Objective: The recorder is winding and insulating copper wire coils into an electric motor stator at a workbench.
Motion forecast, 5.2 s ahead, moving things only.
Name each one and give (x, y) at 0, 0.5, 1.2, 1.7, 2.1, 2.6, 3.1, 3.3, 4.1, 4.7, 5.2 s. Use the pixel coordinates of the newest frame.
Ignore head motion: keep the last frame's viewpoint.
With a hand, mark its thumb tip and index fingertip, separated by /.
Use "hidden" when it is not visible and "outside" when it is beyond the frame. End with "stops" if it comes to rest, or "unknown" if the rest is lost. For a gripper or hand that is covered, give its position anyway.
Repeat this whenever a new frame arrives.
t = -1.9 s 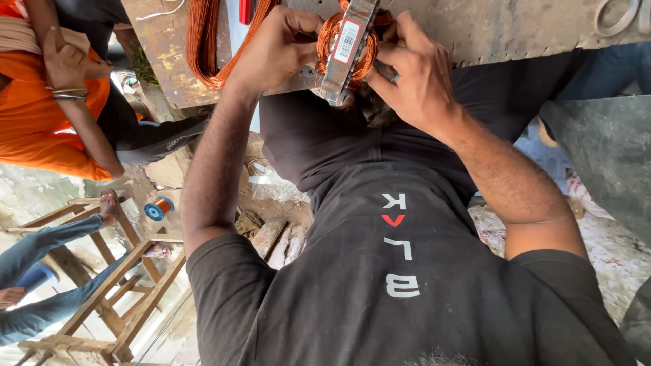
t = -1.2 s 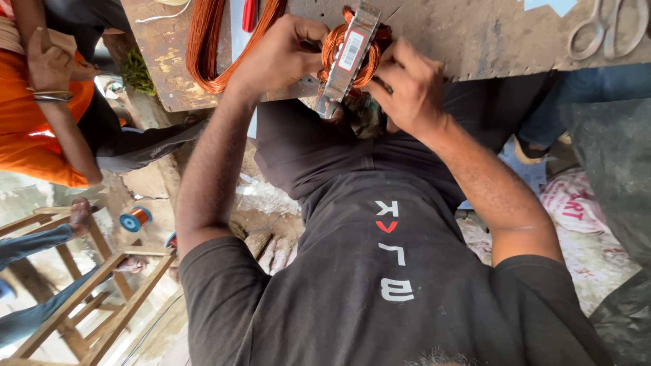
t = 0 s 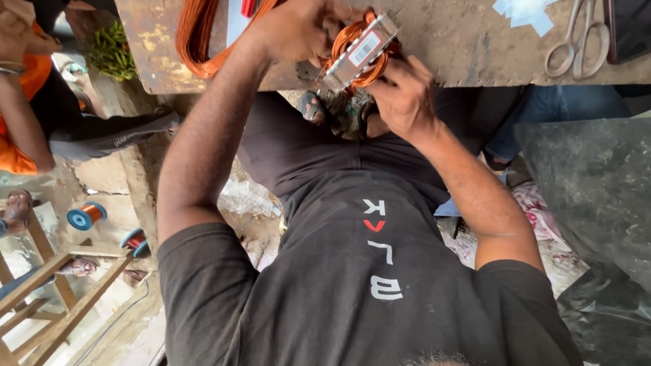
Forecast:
small pale blue insulation paper piece: hidden hidden (443, 73) (384, 130) (388, 134) hidden hidden hidden hidden hidden hidden
left hand: (327, 50)/(361, 22) (330, 51)/(369, 23) (310, 12)/outside (374, 127)/(378, 115) (384, 137)/(384, 131) (291, 25)/(294, 27) (336, 11)/(336, 14) (349, 20)/(349, 18) (360, 42)/(357, 30) (350, 45)/(359, 27) (346, 48)/(359, 18)
right hand: (373, 80)/(361, 78) (434, 65)/(425, 65) (439, 88)/(447, 74) (388, 131)/(391, 120) (390, 139)/(397, 131) (380, 78)/(382, 72) (377, 79)/(375, 74) (375, 77)/(372, 70) (372, 80)/(373, 69) (374, 70)/(374, 75) (372, 80)/(377, 72)

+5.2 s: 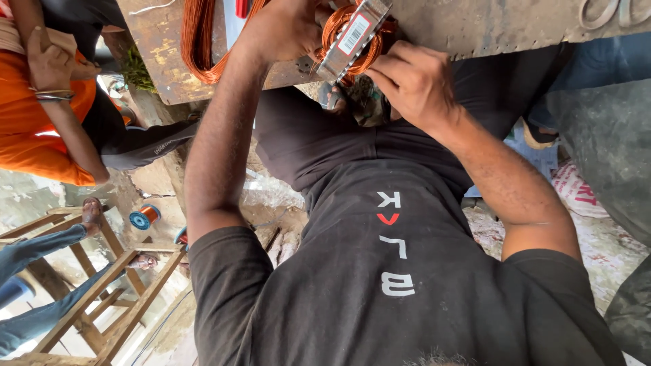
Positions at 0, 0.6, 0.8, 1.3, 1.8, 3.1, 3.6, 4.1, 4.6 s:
left hand: (337, 37)/(349, 2) (330, 29)/outside (326, 29)/outside (327, 42)/(327, 12) (336, 41)/(335, 11) (333, 38)/outside (310, 42)/outside (308, 33)/outside (327, 23)/outside
right hand: (366, 68)/(370, 59) (364, 66)/(367, 61) (366, 64)/(372, 52) (375, 48)/(384, 20) (371, 35)/(375, 22) (375, 33)/(378, 30) (374, 37)/(364, 24) (361, 42)/(367, 21) (382, 30)/(369, 25)

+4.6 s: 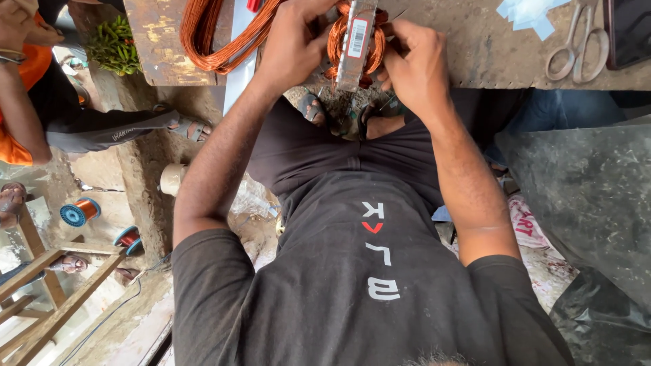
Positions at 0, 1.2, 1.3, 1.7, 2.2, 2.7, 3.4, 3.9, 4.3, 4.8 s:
left hand: (336, 29)/outside (343, 46)/outside (338, 44)/(328, 3) (343, 30)/(347, 50) (354, 29)/(349, 48) (351, 30)/(349, 47) (342, 45)/(351, 23) (332, 47)/(348, 17) (335, 52)/(351, 20) (350, 42)/(351, 23)
right hand: (386, 44)/(374, 37) (373, 47)/outside (373, 59)/(400, 6) (377, 53)/(389, 40) (379, 56)/(385, 67) (374, 68)/(383, 55) (380, 50)/(382, 41) (390, 44)/(391, 42) (387, 44)/(388, 39) (381, 47)/(383, 37)

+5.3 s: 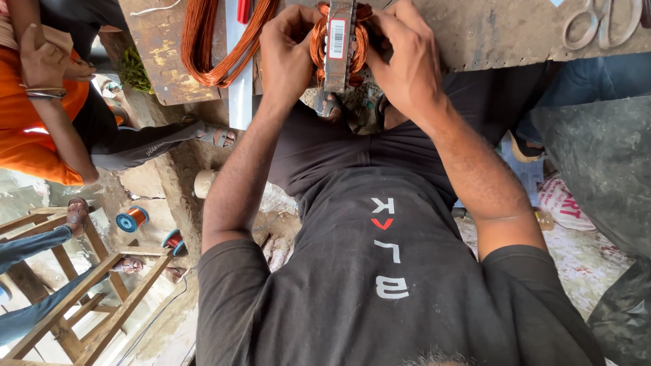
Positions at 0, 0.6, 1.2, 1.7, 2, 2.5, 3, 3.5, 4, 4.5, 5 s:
left hand: (326, 24)/(325, 23) (333, 33)/outside (318, 21)/(315, 17) (330, 32)/(340, 40) (334, 44)/(341, 52) (342, 50)/(342, 31) (329, 54)/(338, 28) (336, 43)/(334, 25) (325, 28)/(326, 25) (341, 39)/outside (341, 33)/outside
right hand: (364, 46)/(366, 18) (369, 49)/(375, 27) (393, 35)/(372, 27) (395, 41)/(377, 26) (385, 53)/(380, 35) (371, 46)/(375, 39) (376, 42)/(378, 38) (367, 49)/(370, 38) (357, 56)/(365, 43) (362, 61)/(370, 26) (369, 58)/(371, 30)

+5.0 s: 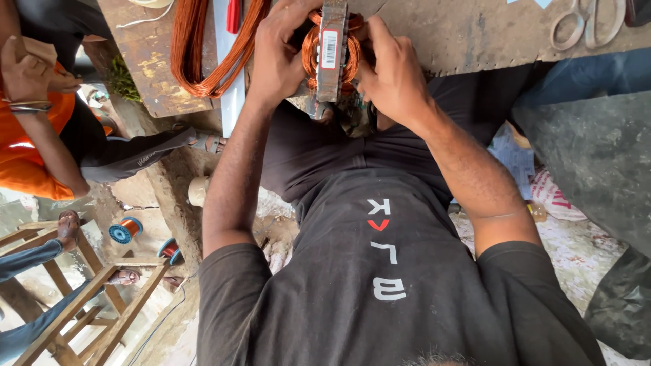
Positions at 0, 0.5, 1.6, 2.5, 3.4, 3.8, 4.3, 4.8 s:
small pale blue insulation paper piece: hidden hidden (379, 127) (363, 43) hidden hidden hidden hidden
left hand: (328, 35)/outside (336, 35)/outside (367, 132)/(370, 117) (317, 22)/outside (335, 34)/outside (329, 35)/outside (340, 40)/(329, 0) (324, 34)/outside
right hand: (357, 59)/(358, 31) (430, 0)/outside (383, 133)/(393, 117) (369, 48)/(374, 41) (358, 42)/(363, 35) (365, 39)/(366, 35) (362, 46)/(375, 24) (364, 32)/(376, 24)

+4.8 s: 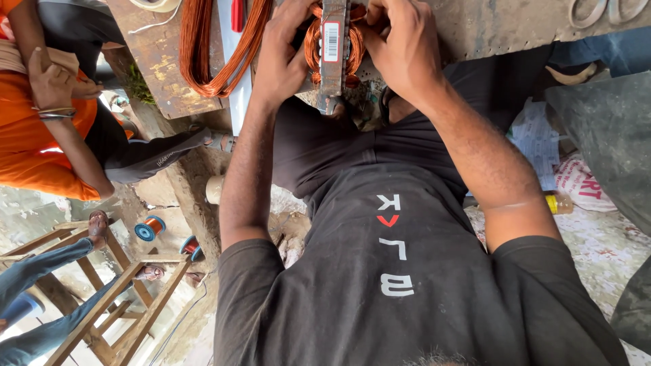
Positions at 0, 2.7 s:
motor stator with copper coils: (334, 45) (329, 24)
left hand: (322, 30)/outside (317, 8)/(314, 11)
right hand: (362, 26)/(374, 17) (344, 74)/(343, 64)

